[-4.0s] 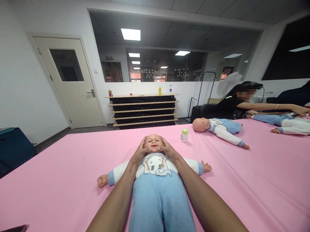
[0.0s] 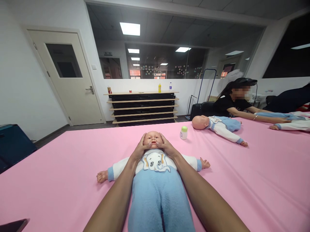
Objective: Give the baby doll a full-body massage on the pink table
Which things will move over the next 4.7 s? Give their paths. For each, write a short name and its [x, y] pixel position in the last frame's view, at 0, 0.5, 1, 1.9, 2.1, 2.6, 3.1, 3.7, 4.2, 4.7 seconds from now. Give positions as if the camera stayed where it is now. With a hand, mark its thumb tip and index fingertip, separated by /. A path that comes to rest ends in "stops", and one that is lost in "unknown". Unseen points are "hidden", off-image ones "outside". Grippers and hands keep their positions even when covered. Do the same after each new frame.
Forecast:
left hand: [152, 143]/[147, 133] [154, 145]/[146, 133] [152, 146]/[146, 133] [150, 146]/[147, 133] [150, 146]/[147, 133] [150, 145]/[146, 137] [164, 115]/[167, 116] [173, 128]/[182, 129] unknown

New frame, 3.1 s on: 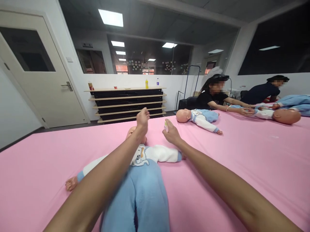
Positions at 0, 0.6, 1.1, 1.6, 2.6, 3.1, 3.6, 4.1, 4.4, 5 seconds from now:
baby doll in blue and white outfit: [136, 171] [136, 171] [136, 171] [136, 171] [140, 176] [141, 177] [139, 177] [141, 175] [139, 175] [138, 175]
left hand: [144, 109]/[148, 110] [156, 122]/[165, 122] unknown
right hand: [164, 130]/[166, 119] [166, 131]/[164, 123] [139, 132]/[149, 120] [84, 179]/[115, 142] [132, 162]/[128, 149] [137, 164]/[144, 149] [130, 176]/[122, 170] [136, 172]/[135, 152] [138, 165]/[143, 151] [129, 176]/[123, 162]

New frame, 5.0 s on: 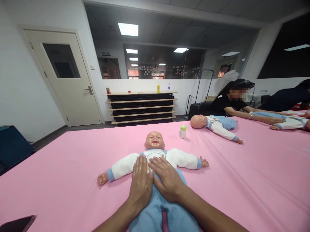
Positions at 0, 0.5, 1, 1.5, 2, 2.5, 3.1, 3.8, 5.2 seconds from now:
baby doll in blue and white outfit: [156, 178] [156, 178] [156, 177] [155, 177] [156, 177] [156, 177] [156, 178] [159, 177] [162, 177]
left hand: [150, 171]/[146, 156] [157, 181]/[164, 167] [151, 170]/[152, 158] [151, 172]/[153, 159] [158, 189]/[163, 169] [156, 176]/[156, 159] [151, 173]/[153, 160] [155, 183]/[160, 168] [160, 182]/[163, 167]
right hand: [154, 177]/[148, 163] [165, 167]/[165, 154] [159, 178]/[151, 175] [159, 169]/[157, 156] [159, 183]/[151, 181] [156, 174]/[151, 159] [160, 179]/[151, 176] [165, 168]/[160, 159] [167, 166]/[162, 159]

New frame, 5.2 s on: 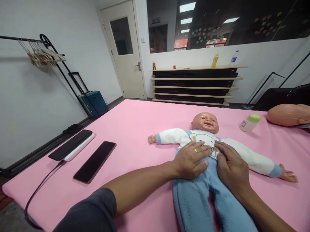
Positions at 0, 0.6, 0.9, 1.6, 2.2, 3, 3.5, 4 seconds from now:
left hand: [211, 165]/[216, 153] [200, 151]/[201, 139] [203, 159]/[208, 143] [201, 150]/[204, 140] [202, 154]/[204, 141] [204, 157]/[210, 145] [200, 157]/[205, 152] [206, 155]/[206, 140]
right hand: [220, 154]/[214, 144] [207, 156]/[199, 145] [209, 153]/[206, 140] [207, 161]/[199, 150] [215, 153]/[213, 140] [211, 155]/[204, 148] [214, 156]/[211, 152] [205, 155]/[201, 141]

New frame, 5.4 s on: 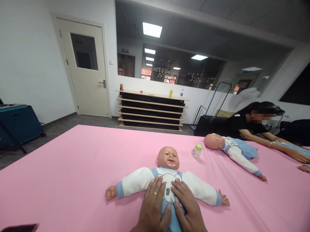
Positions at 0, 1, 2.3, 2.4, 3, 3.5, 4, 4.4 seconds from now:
baby doll in blue and white outfit: [170, 205] [165, 215] [174, 211] [175, 212] [174, 215] [172, 212] stops
left hand: [167, 204]/[166, 184] [168, 199]/[167, 182] [167, 207]/[169, 186] [169, 213]/[170, 189] [171, 223]/[176, 195] [171, 220]/[172, 194] [168, 216]/[171, 189] [168, 210]/[170, 187]
right hand: [175, 203]/[171, 188] [170, 208]/[166, 184] [181, 217]/[176, 194] [180, 219]/[175, 196] [175, 217]/[168, 194] [177, 211]/[173, 189] [179, 215]/[174, 194] [181, 210]/[177, 191]

